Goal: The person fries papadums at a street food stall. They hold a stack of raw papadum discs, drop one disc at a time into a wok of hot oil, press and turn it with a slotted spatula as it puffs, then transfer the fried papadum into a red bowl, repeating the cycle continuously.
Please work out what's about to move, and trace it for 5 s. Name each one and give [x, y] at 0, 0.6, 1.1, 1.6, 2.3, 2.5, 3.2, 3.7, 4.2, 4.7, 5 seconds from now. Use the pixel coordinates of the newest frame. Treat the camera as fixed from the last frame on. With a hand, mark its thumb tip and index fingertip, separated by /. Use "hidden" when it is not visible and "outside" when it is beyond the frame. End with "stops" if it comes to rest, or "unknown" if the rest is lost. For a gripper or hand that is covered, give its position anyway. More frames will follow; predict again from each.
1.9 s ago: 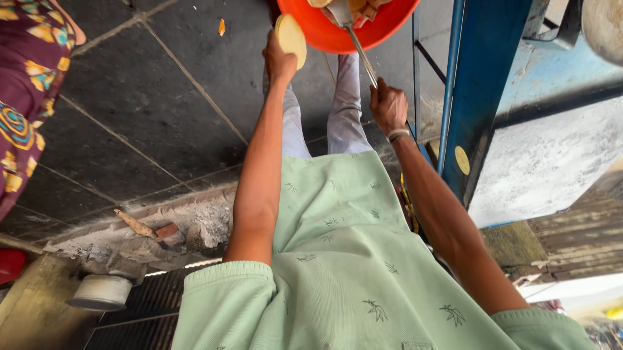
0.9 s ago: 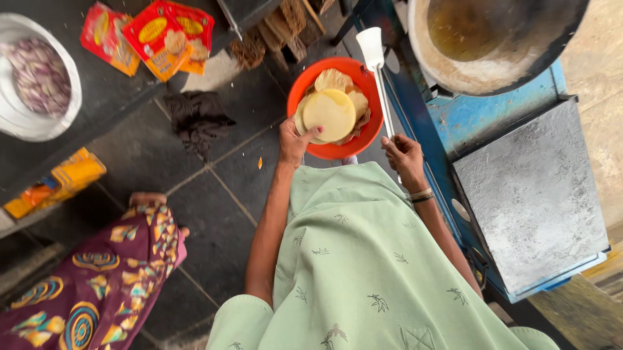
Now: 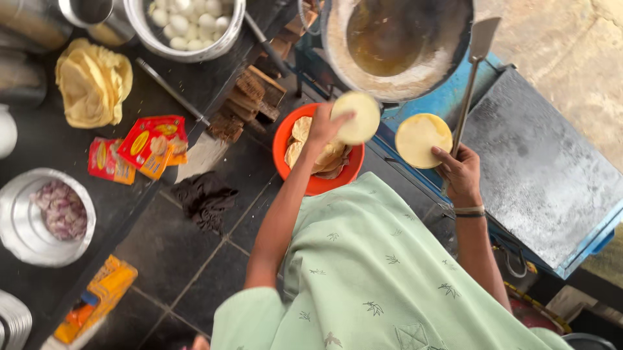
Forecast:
long metal spatula: [469, 93] [421, 118] [408, 84] [405, 77] [402, 83] [401, 90] [373, 94] [365, 100] [364, 100] [369, 94] [371, 85]
stack of raw papadum discs: [423, 141] [384, 159] [278, 164] [263, 180] [266, 178] [269, 180] [265, 177] [269, 169] [273, 150] [280, 145] [277, 147]
single papadum: [356, 118] [388, 75] [383, 55] [389, 44] [382, 46] [380, 52] [347, 56] [338, 52] [338, 53] [350, 51] [359, 46]
left hand: [355, 112]/[352, 104] [367, 166]/[369, 157] [279, 174]/[275, 165] [263, 190]/[259, 184] [267, 186]/[262, 181] [268, 189]/[264, 183] [266, 184]/[262, 180] [267, 177]/[264, 172] [271, 158]/[268, 152] [278, 152]/[275, 146] [276, 154]/[273, 148]
right hand: [434, 150]/[436, 149] [397, 166]/[397, 166] [419, 106]/[423, 109] [419, 96]/[422, 98] [420, 106]/[415, 105] [421, 110]/[416, 109] [387, 114]/[386, 119] [382, 118]/[375, 129] [383, 119]/[371, 134] [380, 116]/[373, 130] [378, 104]/[375, 123]

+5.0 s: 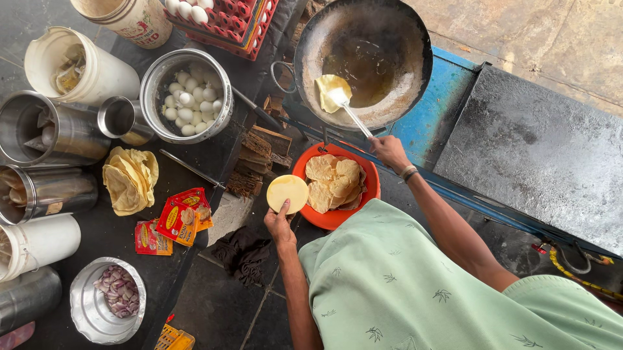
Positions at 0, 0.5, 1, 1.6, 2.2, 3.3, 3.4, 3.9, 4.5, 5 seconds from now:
long metal spatula: [355, 120] [347, 132] [355, 132] [365, 132] [371, 141] [371, 137] [369, 142] [364, 158] [361, 200] [334, 177]
stack of raw papadum discs: [287, 194] [285, 197] [288, 194] [288, 140] [335, 104] [337, 116] [335, 119] [324, 142] [290, 245] [292, 241]
single papadum: [333, 92] [319, 100] [326, 97] [337, 92] [344, 94] [350, 92] [348, 99] [343, 115] [343, 178] [340, 181]
left hand: [287, 201]/[284, 196] [285, 204]/[282, 200] [287, 200]/[284, 196] [292, 150]/[285, 144] [339, 116]/[335, 117] [339, 123]/[337, 121] [337, 124]/[334, 121] [327, 149]/[325, 144] [290, 242]/[288, 240] [292, 244]/[289, 241]
right hand: [366, 135]/[370, 152] [358, 146]/[361, 167] [372, 146]/[364, 171] [383, 150]/[373, 172] [386, 167]/[389, 175] [388, 171]/[390, 162] [388, 172]/[389, 166] [388, 186]/[388, 174] [371, 207]/[376, 205] [352, 202]/[366, 204]

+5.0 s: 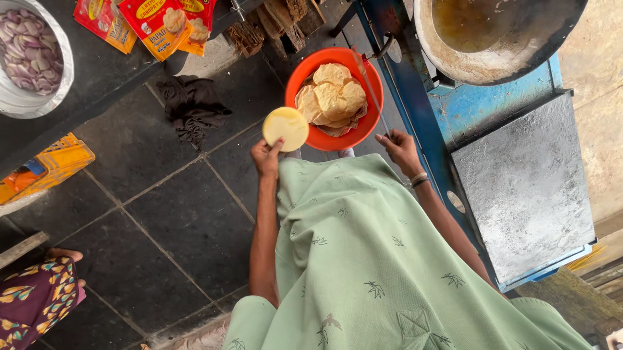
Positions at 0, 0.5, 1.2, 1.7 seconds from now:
long metal spatula: [373, 95] [371, 60] [532, 34] [505, 49]
stack of raw papadum discs: [285, 129] [330, 108] [305, 106] [274, 113]
single papadum: hidden [345, 112] [458, 80] outside
left hand: [284, 133]/[281, 127] [337, 121]/[333, 110] [296, 108]/[295, 103] [267, 117]/[266, 112]
right hand: [373, 132]/[382, 142] [363, 121]/[368, 118] [484, 78]/[482, 87] [495, 73]/[484, 87]

